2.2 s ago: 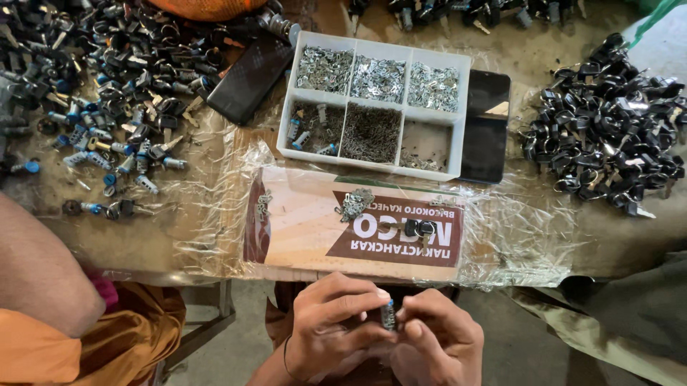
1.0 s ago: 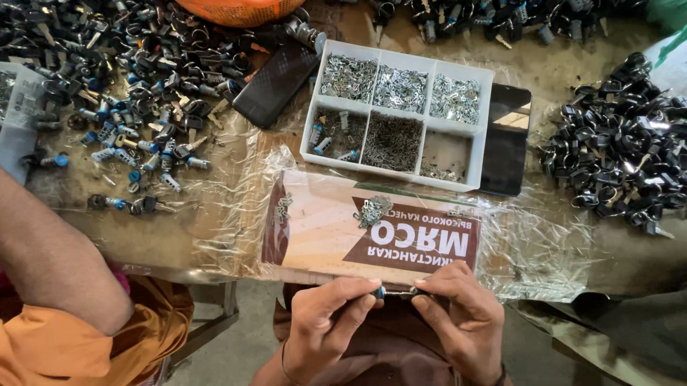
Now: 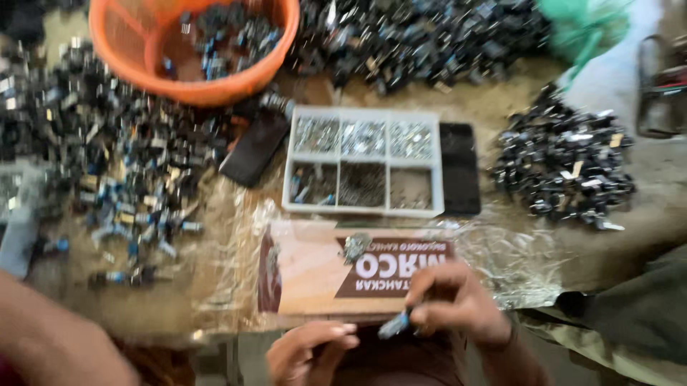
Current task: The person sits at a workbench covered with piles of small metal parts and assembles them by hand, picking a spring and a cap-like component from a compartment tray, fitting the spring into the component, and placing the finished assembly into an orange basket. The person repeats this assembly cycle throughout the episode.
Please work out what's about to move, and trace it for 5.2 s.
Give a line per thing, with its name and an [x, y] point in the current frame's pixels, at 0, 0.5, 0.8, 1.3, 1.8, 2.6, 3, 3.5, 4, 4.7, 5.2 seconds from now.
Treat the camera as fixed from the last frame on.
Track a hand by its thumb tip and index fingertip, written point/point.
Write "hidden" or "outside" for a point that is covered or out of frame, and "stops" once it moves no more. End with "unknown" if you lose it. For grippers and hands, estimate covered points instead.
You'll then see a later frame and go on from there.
black-headed keys on a ring: hidden hidden hidden hidden [557, 225] [430, 261] [428, 256] [424, 255] stops
blue-capped lock cylinder: [301, 196] hidden hidden hidden hidden hidden [317, 173] [409, 242] [353, 173] [339, 166] [354, 164]
left hand: [349, 337]/[337, 330] [348, 314]/[345, 289] [372, 266]/[369, 252] [392, 237]/[385, 222] [306, 188]/[307, 173] [304, 184]/[311, 180] [315, 175]/[316, 159] [411, 257]/[409, 236] [350, 188]/[347, 150] [343, 166]/[332, 137] [348, 164]/[348, 135]
right hand: [416, 315]/[413, 302] [517, 187]/[529, 162] [560, 113]/[567, 97] [569, 95]/[573, 82] [586, 219]/[578, 215] [424, 266]/[444, 243] [435, 266]/[450, 250] [417, 243]/[401, 232] [373, 168]/[374, 147] [355, 160]/[355, 151] [363, 161]/[362, 152]

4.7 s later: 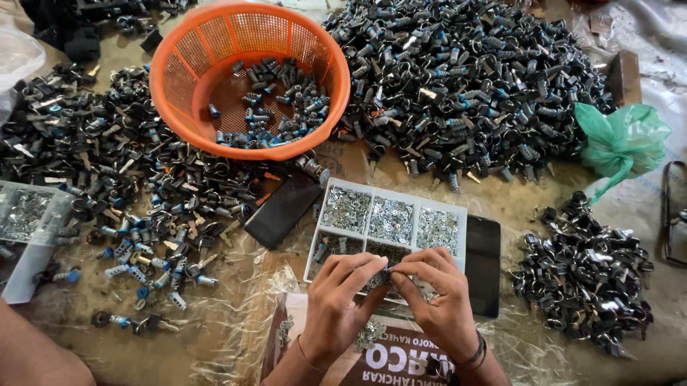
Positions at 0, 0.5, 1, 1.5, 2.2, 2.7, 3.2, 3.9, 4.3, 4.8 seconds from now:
blue-capped lock cylinder: [378, 279] [395, 276] [402, 281] [388, 275] [380, 265] [379, 268] [376, 275] [386, 280] [381, 276] [377, 274]
left hand: [384, 286]/[380, 260] [389, 283]/[396, 259] [393, 285]/[403, 265] [389, 288]/[389, 259] [381, 278]/[378, 250] [382, 279]/[377, 251] [384, 284]/[379, 254] [389, 288]/[391, 265] [387, 285]/[383, 257] [385, 282]/[374, 256]
right hand: [396, 279]/[398, 270] [401, 276]/[402, 267] [407, 280]/[406, 278] [399, 271]/[398, 266] [387, 264]/[389, 255] [396, 268]/[396, 271] [396, 271]/[394, 270] [396, 279]/[394, 277] [400, 262]/[396, 266] [402, 267]/[395, 265]

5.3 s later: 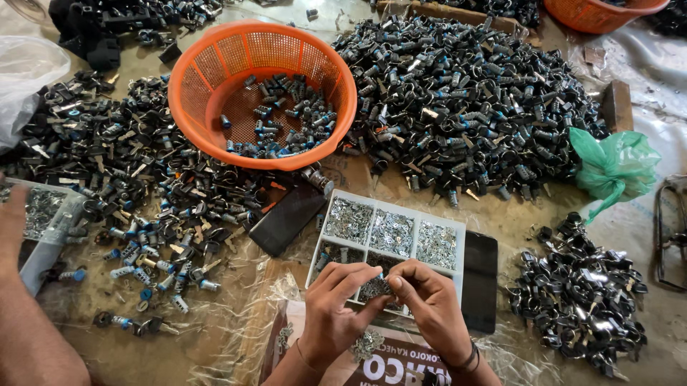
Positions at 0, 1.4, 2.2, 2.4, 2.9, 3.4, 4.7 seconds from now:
right hand: [395, 280]/[390, 281] [388, 273]/[391, 266] [387, 280]/[388, 259] [382, 275]/[384, 266] [397, 274]/[399, 269] [389, 282]/[389, 275] [389, 277]/[394, 263]

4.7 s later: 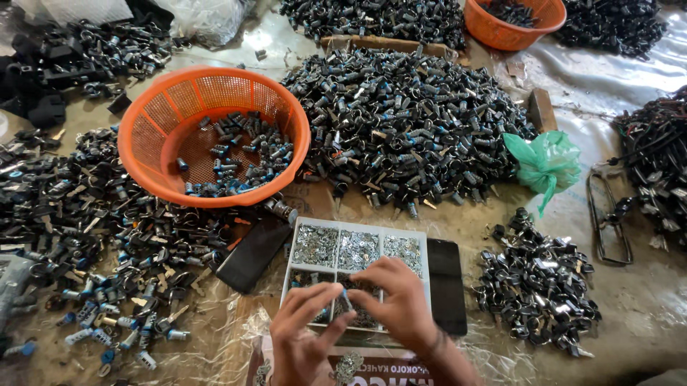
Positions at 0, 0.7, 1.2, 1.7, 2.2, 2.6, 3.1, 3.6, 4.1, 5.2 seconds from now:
blue-capped lock cylinder: [346, 300] [340, 299] [333, 312] [343, 307] [343, 307] [336, 309] [335, 311] [341, 309] [351, 310] [351, 299]
right hand: [354, 295]/[357, 280] [360, 286]/[362, 292] [346, 300]/[347, 302] [349, 292]/[351, 285] [359, 299]/[360, 297] [351, 300]/[351, 299] [348, 300]/[350, 296] [349, 302]/[352, 292] [361, 301]/[361, 295] [364, 290]/[369, 286]

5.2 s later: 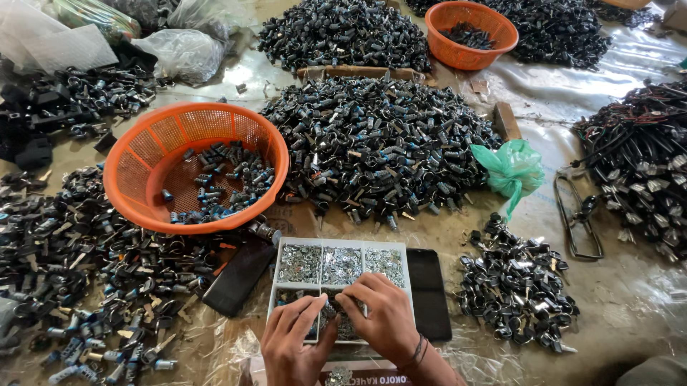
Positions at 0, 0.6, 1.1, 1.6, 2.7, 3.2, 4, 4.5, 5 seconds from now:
blue-capped lock cylinder: [328, 309] [329, 309] [328, 310] [329, 310] [314, 325] [316, 323] [319, 314] [318, 311] outside
left hand: [333, 321]/[321, 296] [333, 321]/[321, 297] [332, 321]/[320, 297] [334, 322]/[320, 297] [327, 325]/[310, 306] [326, 326]/[309, 308] [325, 324]/[308, 306] [326, 323]/[307, 307] outside
right hand: [340, 298]/[345, 295] [333, 302]/[340, 299] [341, 314]/[333, 301] [341, 301]/[345, 299] [331, 314]/[333, 316] [338, 305]/[340, 297] [334, 303]/[335, 303] [411, 353]/[396, 349] outside

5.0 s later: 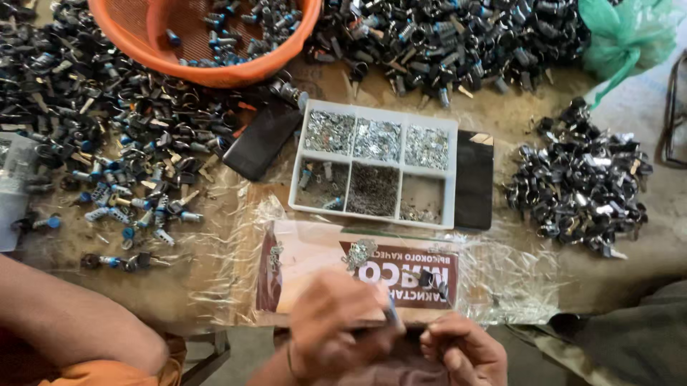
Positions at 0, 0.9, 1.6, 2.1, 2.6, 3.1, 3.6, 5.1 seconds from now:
blue-capped lock cylinder: [392, 315] [370, 336] [402, 344] [397, 346] [400, 347] [330, 335] [242, 331] [381, 360]
left hand: [394, 322]/[376, 299] [378, 348]/[362, 323] [405, 357]/[399, 329] [396, 360]/[394, 330] [399, 357]/[402, 332] [338, 350]/[322, 322] [254, 341]/[228, 322] [383, 374]/[380, 349]
right hand: [446, 352]/[435, 329] [455, 262]/[455, 247] [430, 341]/[431, 332] [407, 344]/[412, 340] [409, 350]/[415, 339] [357, 319]/[362, 297] [260, 315]/[262, 270] [390, 343]/[389, 331]

